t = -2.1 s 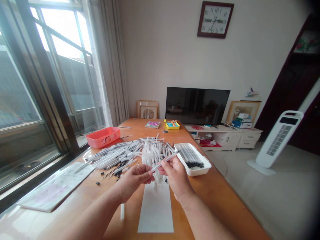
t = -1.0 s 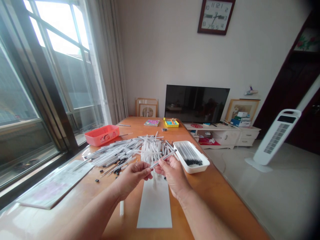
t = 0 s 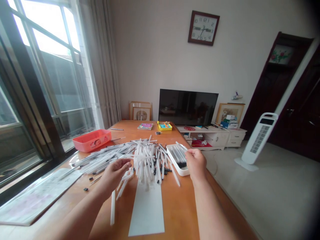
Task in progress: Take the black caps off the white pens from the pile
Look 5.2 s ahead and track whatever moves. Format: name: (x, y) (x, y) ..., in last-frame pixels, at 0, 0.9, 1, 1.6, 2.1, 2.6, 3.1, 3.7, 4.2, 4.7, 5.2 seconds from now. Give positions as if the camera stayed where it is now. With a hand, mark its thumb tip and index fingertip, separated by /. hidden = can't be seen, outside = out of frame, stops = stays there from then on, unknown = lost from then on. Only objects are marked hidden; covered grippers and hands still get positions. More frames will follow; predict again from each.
white pen with black end: (184, 148) (176, 159) hidden hidden hidden hidden hidden hidden hidden hidden hidden
translucent white pen: hidden hidden hidden hidden (156, 169) (148, 168) (151, 167) (152, 167) (147, 188) (149, 186) (153, 171)
thin black pen refill: hidden hidden hidden hidden hidden hidden hidden hidden hidden (116, 163) (138, 168)
left hand: (134, 163)/(133, 162) (121, 159)/(120, 160) (119, 159)/(118, 160) (114, 173)/(114, 173) (122, 165)/(123, 166) (134, 169)/(136, 170) (136, 171)/(132, 172) (123, 169)/(124, 172) (124, 161)/(123, 162) (117, 157)/(115, 159) (133, 169)/(132, 168)
right hand: (188, 153)/(188, 151) (183, 160)/(182, 160) (183, 159)/(182, 160) (165, 162)/(165, 164) (157, 164)/(157, 166) (157, 161)/(155, 164) (160, 160)/(159, 164) (161, 159)/(160, 164) (150, 174)/(151, 179) (153, 172)/(153, 177) (160, 160)/(160, 163)

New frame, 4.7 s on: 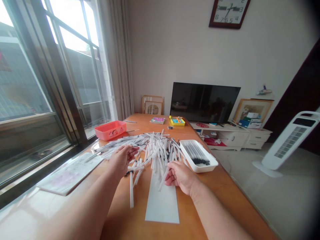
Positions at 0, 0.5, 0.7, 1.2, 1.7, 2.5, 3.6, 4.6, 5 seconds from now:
translucent white pen: (164, 177) (168, 163) (168, 165) (167, 159) (163, 161) (157, 163) (163, 169) stops
thin black pen refill: (133, 152) (154, 159) (153, 165) (145, 157) (135, 150) (145, 154) hidden hidden hidden
left hand: (134, 146)/(132, 148) (149, 159)/(148, 158) (154, 166)/(156, 166) (149, 157)/(147, 158) (138, 149)/(135, 149) (145, 152)/(142, 153) (129, 157)/(131, 156) (128, 164)/(131, 162) (124, 161)/(125, 159)
right hand: (168, 164)/(168, 169) (176, 153)/(175, 156) (175, 154)/(174, 158) (178, 153)/(177, 155) (168, 162)/(169, 161) (160, 166)/(160, 167) (161, 164)/(161, 166) (162, 164)/(162, 167) (164, 164)/(164, 167)

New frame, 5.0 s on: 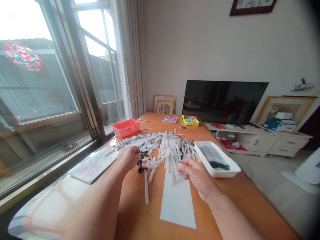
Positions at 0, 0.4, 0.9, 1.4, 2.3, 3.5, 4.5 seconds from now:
translucent white pen: (181, 168) (184, 166) (182, 167) (183, 167) (182, 166) (173, 165) (170, 165)
left hand: (139, 157)/(140, 156) (142, 157)/(144, 157) (139, 157)/(142, 156) (135, 158)/(136, 156) (141, 159)/(142, 158) (158, 153)/(159, 153) (158, 155)/(159, 156)
right hand: (180, 164)/(179, 167) (183, 161)/(181, 165) (182, 162)/(179, 166) (182, 163)/(181, 166) (181, 163)/(181, 167) (175, 169)/(175, 171) (175, 171)/(174, 172)

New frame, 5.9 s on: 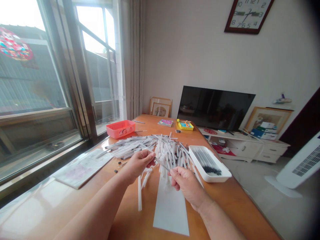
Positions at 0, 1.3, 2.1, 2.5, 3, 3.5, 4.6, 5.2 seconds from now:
translucent white pen: (166, 167) (169, 169) (169, 170) (168, 170) (168, 172) (167, 176) (179, 176) (184, 162)
left hand: (156, 154)/(155, 161) (155, 154)/(158, 153) (155, 154)/(159, 153) (156, 154)/(159, 153) (157, 156)/(160, 156) (156, 157)/(160, 156) (129, 169)/(130, 167) (158, 160)/(157, 160)
right hand: (172, 169)/(172, 180) (172, 170)/(172, 174) (175, 167)/(169, 181) (170, 171)/(170, 179) (169, 173)/(166, 180) (167, 174)/(165, 181) (179, 165)/(176, 170) (184, 162)/(181, 163)

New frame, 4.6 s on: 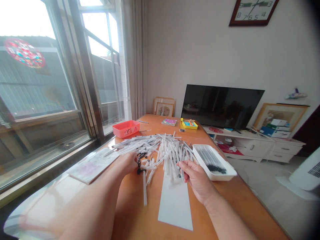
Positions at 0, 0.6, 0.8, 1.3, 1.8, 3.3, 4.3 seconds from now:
translucent white pen: (182, 173) (187, 160) (186, 159) (186, 159) (188, 160) (190, 158) (185, 160)
small black pen cap: hidden (163, 158) (166, 160) (168, 163) hidden hidden hidden
left hand: (135, 166)/(135, 164) (162, 157)/(161, 158) (166, 161)/(166, 161) (169, 163)/(169, 164) (150, 156)/(150, 155) (168, 160)/(171, 157) (168, 158)/(168, 160)
right hand: (182, 163)/(179, 167) (186, 160)/(184, 160) (187, 158)/(185, 158) (186, 159)/(184, 159) (187, 158)/(185, 160) (190, 157)/(187, 158) (185, 160)/(183, 159)

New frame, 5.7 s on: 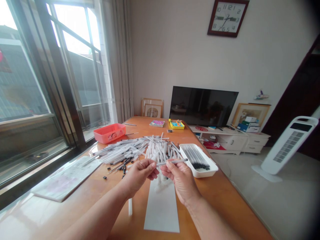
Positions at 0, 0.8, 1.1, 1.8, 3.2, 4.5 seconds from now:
translucent white pen: (170, 162) (174, 153) (202, 147) (201, 155) hidden hidden
translucent white pen barrel: hidden hidden hidden hidden (167, 181) (171, 167)
left hand: (157, 164)/(157, 171) (147, 157)/(150, 155) (140, 152)/(140, 152) (135, 151)/(135, 153) (127, 163)/(129, 162) (135, 163)/(133, 165)
right hand: (169, 161)/(168, 162) (186, 153)/(186, 154) (210, 152)/(212, 152) (206, 159)/(207, 158) (173, 163)/(174, 167) (171, 164)/(171, 168)

